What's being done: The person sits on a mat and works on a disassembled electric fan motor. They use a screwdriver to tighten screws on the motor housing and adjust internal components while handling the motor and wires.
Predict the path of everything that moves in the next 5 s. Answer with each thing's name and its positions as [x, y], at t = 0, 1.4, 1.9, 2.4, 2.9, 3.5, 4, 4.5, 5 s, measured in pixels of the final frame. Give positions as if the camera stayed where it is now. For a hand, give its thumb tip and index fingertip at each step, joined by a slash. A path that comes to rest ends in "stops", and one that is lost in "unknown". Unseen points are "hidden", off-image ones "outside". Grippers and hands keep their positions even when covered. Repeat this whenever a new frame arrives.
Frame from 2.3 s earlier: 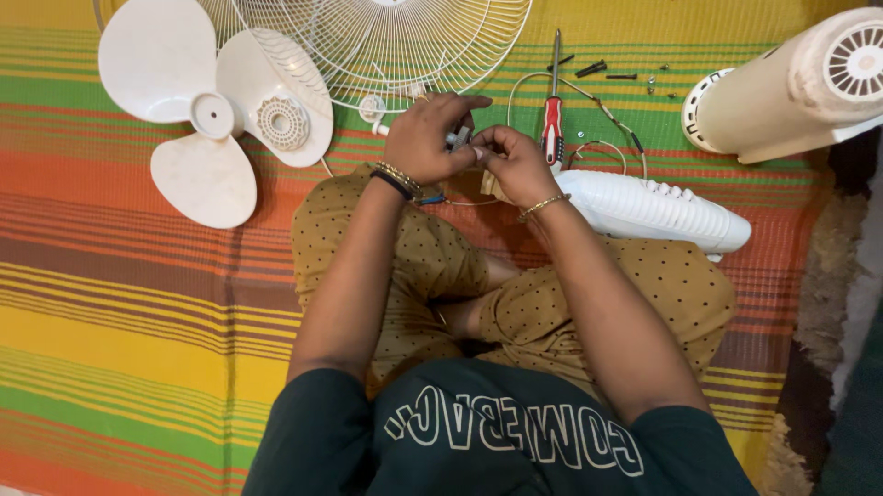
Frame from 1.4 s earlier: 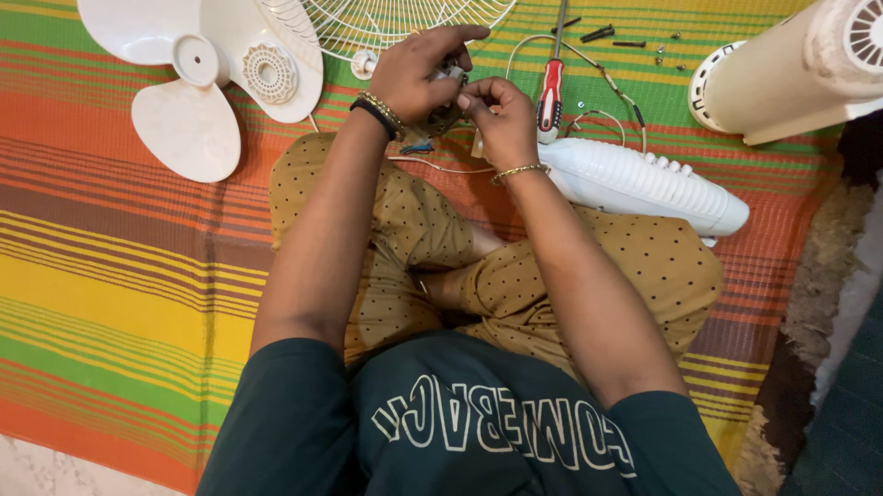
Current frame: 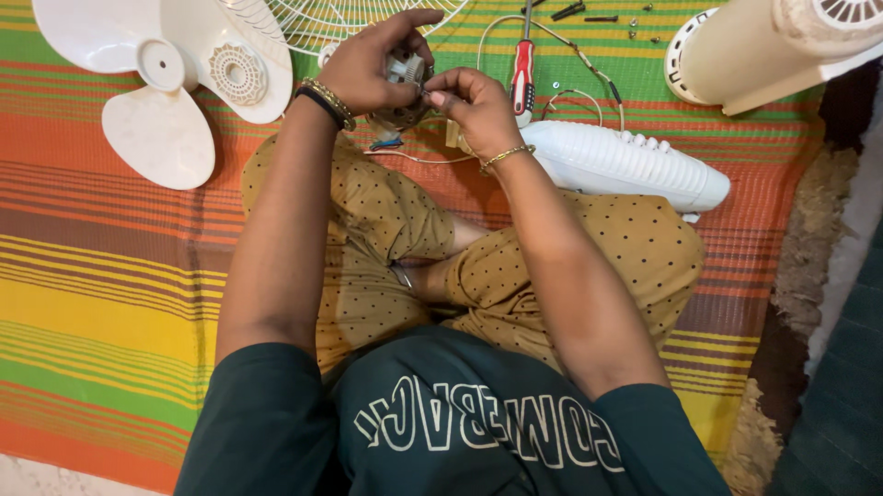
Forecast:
red and white flag-handled screwdriver: [523, 66] [523, 66] [523, 66] [523, 66] [523, 66] [527, 25] [552, 20] [585, 112] [600, 109]
left hand: [411, 93]/[435, 14] [415, 98]/[436, 11] [417, 96]/[432, 10] [411, 97]/[436, 15] [415, 102]/[432, 16] [417, 106]/[438, 32] [426, 104]/[445, 37] [425, 101]/[438, 66] [410, 96]/[421, 66]
right hand: [434, 97]/[431, 86] [430, 96]/[435, 87] [429, 90]/[434, 85] [425, 83]/[435, 95] [426, 98]/[434, 89] [484, 66]/[512, 54] [538, 36]/[561, 26] [633, 134]/[614, 104] [650, 129]/[629, 100]

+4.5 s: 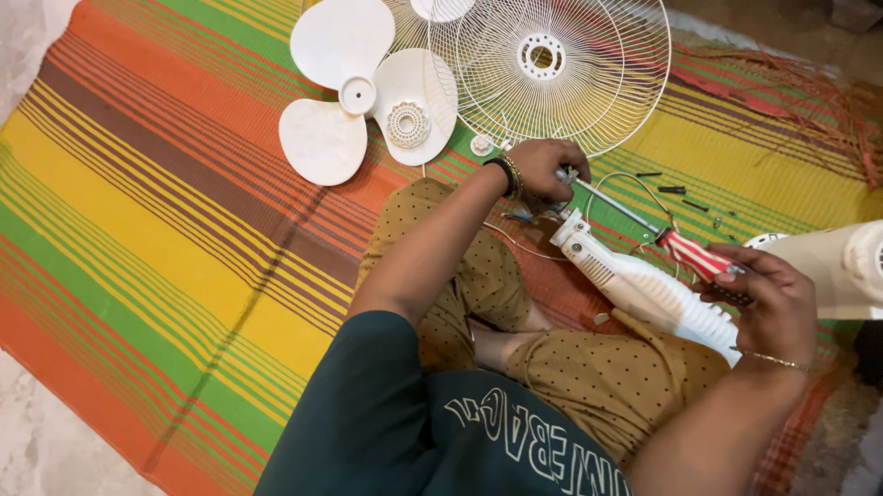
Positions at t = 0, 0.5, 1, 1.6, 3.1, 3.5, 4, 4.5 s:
red and white flag-handled screwdriver: [686, 251] [697, 253] [683, 248] [682, 246] [677, 234] stops
left hand: [565, 197]/[583, 178] [559, 189]/[574, 173] [555, 189]/[580, 166] [555, 187]/[580, 165] [559, 184]/[580, 167] [561, 180]/[580, 168] [562, 146]/[574, 152] [563, 144]/[571, 148]
right hand: [729, 277]/[717, 252] [741, 279]/[727, 254] [729, 268]/[714, 251] [728, 266]/[711, 249] [719, 245]/[718, 238] [702, 240]/[702, 242] [701, 253]/[720, 253] [709, 254]/[728, 252]

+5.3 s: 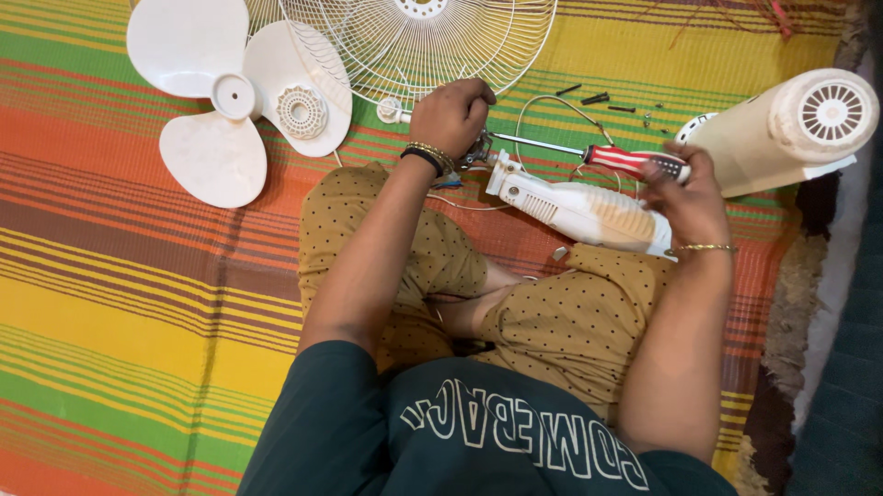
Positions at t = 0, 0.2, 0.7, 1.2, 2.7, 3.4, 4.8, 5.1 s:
red and white flag-handled screwdriver: [615, 160] [613, 160] [610, 160] [612, 154] [607, 166] [608, 180] stops
left hand: [479, 100]/[487, 101] [479, 100]/[487, 102] [478, 104]/[486, 105] [477, 107]/[488, 106] [474, 109]/[482, 110] [474, 115]/[484, 115] [468, 120]/[478, 122] [468, 122]/[477, 124]
right hand: [655, 160]/[664, 154] [650, 168]/[658, 156] [641, 169]/[653, 160] [636, 175]/[662, 145] [642, 173]/[659, 166] [647, 182]/[654, 186] [648, 180]/[652, 184] [646, 165]/[644, 183]

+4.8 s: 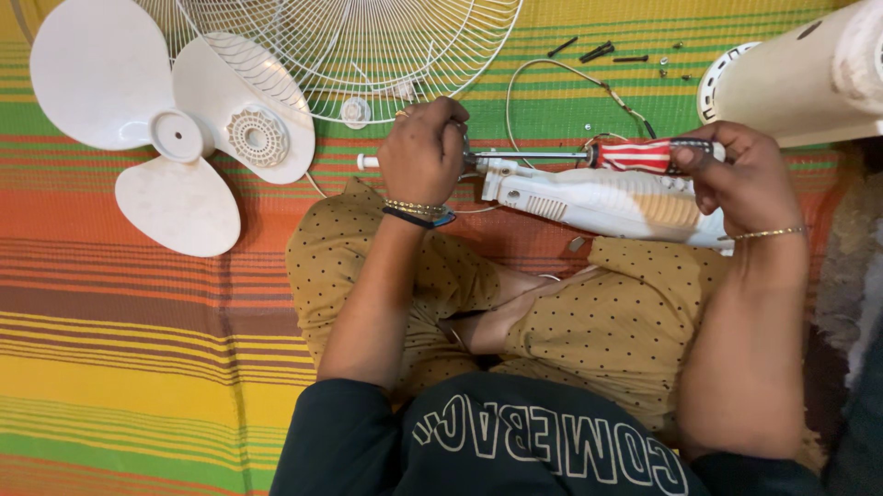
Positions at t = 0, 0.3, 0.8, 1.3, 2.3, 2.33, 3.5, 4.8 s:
fan motor with gearbox and wires: [462, 157] [461, 157] [457, 160] [458, 162] [444, 175] [444, 173] [447, 164] [447, 163]
left hand: [449, 122]/[461, 120] [449, 123]/[461, 122] [441, 124]/[456, 123] [443, 136]/[459, 132] [453, 181]/[459, 140] [454, 179]/[459, 138] [459, 173]/[458, 135] [459, 171]/[459, 134]
right hand: [681, 149]/[685, 149] [676, 127]/[673, 146] [657, 180]/[661, 152] [661, 141]/[662, 156] [675, 139]/[673, 156] [675, 138]/[675, 157] [684, 138]/[683, 167] [686, 140]/[679, 165]

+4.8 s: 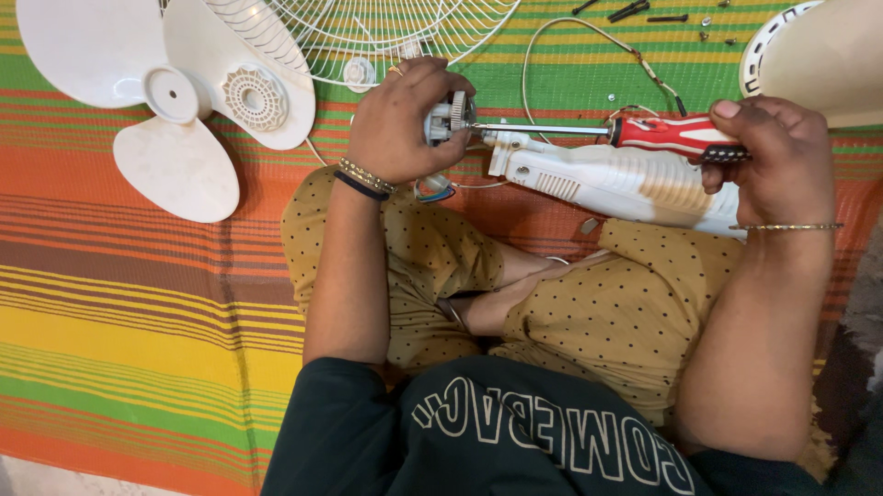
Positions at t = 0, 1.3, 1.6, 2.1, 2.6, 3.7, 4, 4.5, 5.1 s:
right hand: [727, 106]/[716, 136] [725, 110]/[712, 136] [725, 109]/[713, 136] [724, 112]/[712, 137] [686, 178]/[712, 128] [693, 173]/[724, 122] [694, 174]/[718, 125] [692, 174]/[721, 121] [689, 147]/[699, 107]

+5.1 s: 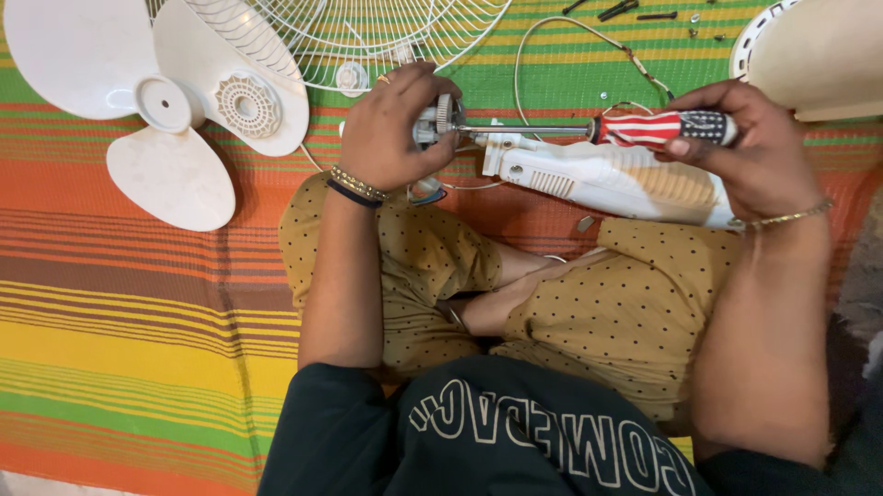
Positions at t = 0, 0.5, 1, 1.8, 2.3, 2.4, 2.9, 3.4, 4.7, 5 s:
red and white flag-handled screwdriver: [635, 130] [629, 123] [632, 89] [577, 67] [583, 75] stops
fan motor with gearbox and wires: [436, 127] [434, 121] [435, 124] [424, 107] [437, 106] [440, 104] [441, 99] [445, 94] [440, 96] [447, 92]
left hand: [449, 136]/[447, 93] [447, 129]/[446, 91] [448, 128]/[447, 76] [457, 122]/[393, 76] [319, 47]/[392, 34] [318, 45]/[395, 36] [353, 47]/[408, 44] [396, 68]/[411, 52] [391, 71]/[409, 61] [391, 70]/[408, 60]
right hand: [674, 147]/[682, 109] [679, 108]/[670, 108] [691, 32]/[693, 58] [568, 97]/[588, 77] [453, 178]/[446, 153] [458, 176]/[451, 154] [464, 154]/[474, 134] [477, 141]/[485, 130] [474, 167]/[470, 152] [470, 177]/[476, 157]

